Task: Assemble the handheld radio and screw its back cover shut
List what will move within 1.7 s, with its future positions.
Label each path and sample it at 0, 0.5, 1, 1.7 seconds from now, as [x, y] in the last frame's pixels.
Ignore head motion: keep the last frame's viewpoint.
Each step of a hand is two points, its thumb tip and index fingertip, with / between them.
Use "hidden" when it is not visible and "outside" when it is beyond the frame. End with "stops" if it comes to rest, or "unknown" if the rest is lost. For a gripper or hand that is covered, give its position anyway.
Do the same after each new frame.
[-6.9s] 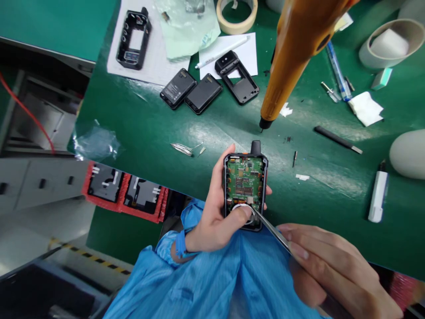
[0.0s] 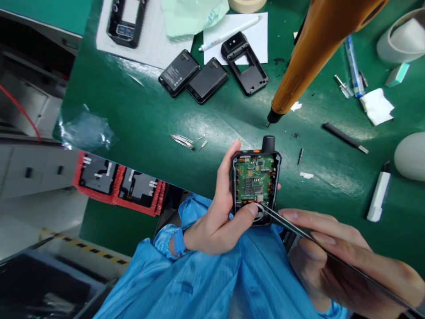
metal tweezers: hidden [333, 260] [306, 258] [310, 259]

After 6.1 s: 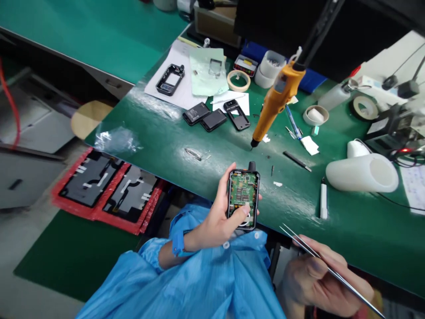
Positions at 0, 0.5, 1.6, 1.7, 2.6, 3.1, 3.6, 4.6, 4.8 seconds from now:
handheld radio with exposed circuit board: [243, 198] [240, 192] [235, 179] [234, 179] [235, 183] [236, 179] [236, 179] [235, 183] [234, 187]
metal tweezers: [331, 270] [308, 227] [285, 134] [283, 126] [279, 178] [257, 204] [259, 196] [263, 184] [264, 191]
small black plastic inner cover: hidden hidden hidden [277, 132] [266, 182] [244, 206] [240, 213] [232, 199] [232, 197]
left hand: [252, 204]/[231, 162] [247, 200]/[239, 165] [230, 184]/[235, 162] [230, 183]/[233, 162] [235, 189]/[239, 171] [251, 210]/[247, 190] [246, 216]/[245, 199] [232, 201]/[236, 182] [233, 200]/[236, 181]
right hand: [307, 249]/[308, 247] [296, 216]/[299, 221] [272, 134]/[277, 140] [265, 126]/[273, 130] [271, 183]/[262, 187] [256, 201]/[242, 212] [245, 202]/[242, 207] [253, 181]/[250, 178] [257, 187]/[253, 188]

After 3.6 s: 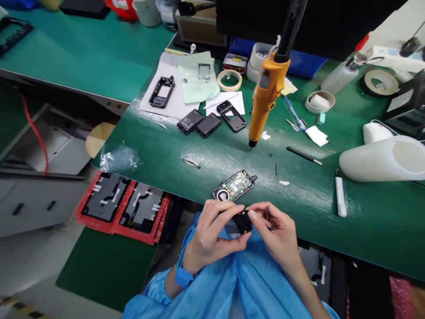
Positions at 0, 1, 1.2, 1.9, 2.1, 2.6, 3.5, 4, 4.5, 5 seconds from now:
metal tweezers: [262, 200] [267, 186] [270, 193] [256, 190] [258, 191] [290, 200] [295, 202] stops
small black plastic inner cover: [242, 222] [233, 206] [233, 204] [235, 199] [234, 199] [235, 197] [235, 199] [236, 198] stops
left hand: [247, 225]/[244, 207] [234, 208]/[235, 188] [235, 207]/[235, 186] [236, 203]/[236, 184] [235, 202]/[235, 184] [235, 200]/[239, 181] [237, 204]/[235, 186] [238, 203]/[238, 181] stops
right hand: [245, 210]/[245, 214] [255, 183]/[252, 180] [259, 190]/[257, 191] [248, 184]/[251, 195] [251, 185]/[254, 195] [278, 192]/[278, 188] [247, 192]/[242, 180] [242, 192]/[240, 179] stops

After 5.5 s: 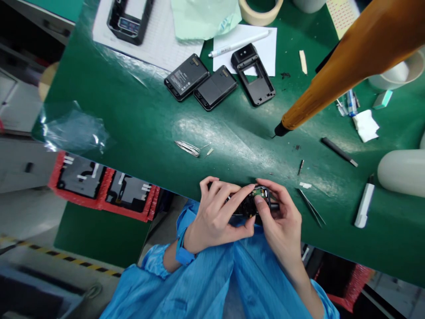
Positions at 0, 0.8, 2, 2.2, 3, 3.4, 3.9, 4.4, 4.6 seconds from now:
handheld radio with exposed circuit board: [248, 201] [248, 198] [248, 198] [246, 198] [244, 202] [246, 198] [247, 219] [245, 234] [245, 233]
small black plastic inner cover: [248, 206] [247, 203] [247, 204] [247, 202] [257, 193] [258, 190] [265, 212] [256, 225] [256, 224]
left hand: [250, 208]/[252, 185] [250, 208]/[253, 184] [250, 208]/[255, 184] [251, 208]/[253, 185] [255, 211]/[254, 188] [249, 204]/[248, 182] [266, 249]/[248, 206] [252, 234]/[255, 213] [253, 236]/[254, 213]
right hand: [256, 194]/[255, 183] [261, 198]/[266, 176] [257, 195]/[265, 178] [258, 196]/[263, 179] [264, 205]/[265, 199] [272, 198]/[268, 195] [276, 229]/[266, 206] [261, 238]/[290, 225] [258, 234]/[273, 236]

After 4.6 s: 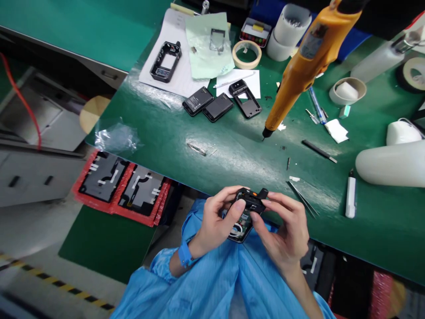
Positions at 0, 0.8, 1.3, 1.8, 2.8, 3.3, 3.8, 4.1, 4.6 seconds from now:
handheld radio with exposed circuit board: [244, 214] [244, 216] [246, 219] [245, 214] [260, 188] stops
small black plastic inner cover: [251, 201] [249, 205] [251, 205] [251, 197] [271, 173] stops
left hand: [246, 199]/[249, 193] [246, 204]/[248, 195] [246, 200]/[249, 195] [249, 191]/[249, 188] [274, 157]/[267, 146] unknown
right hand: [253, 209]/[262, 201] [256, 208]/[260, 194] [256, 208]/[254, 210] [256, 198]/[255, 204] unknown

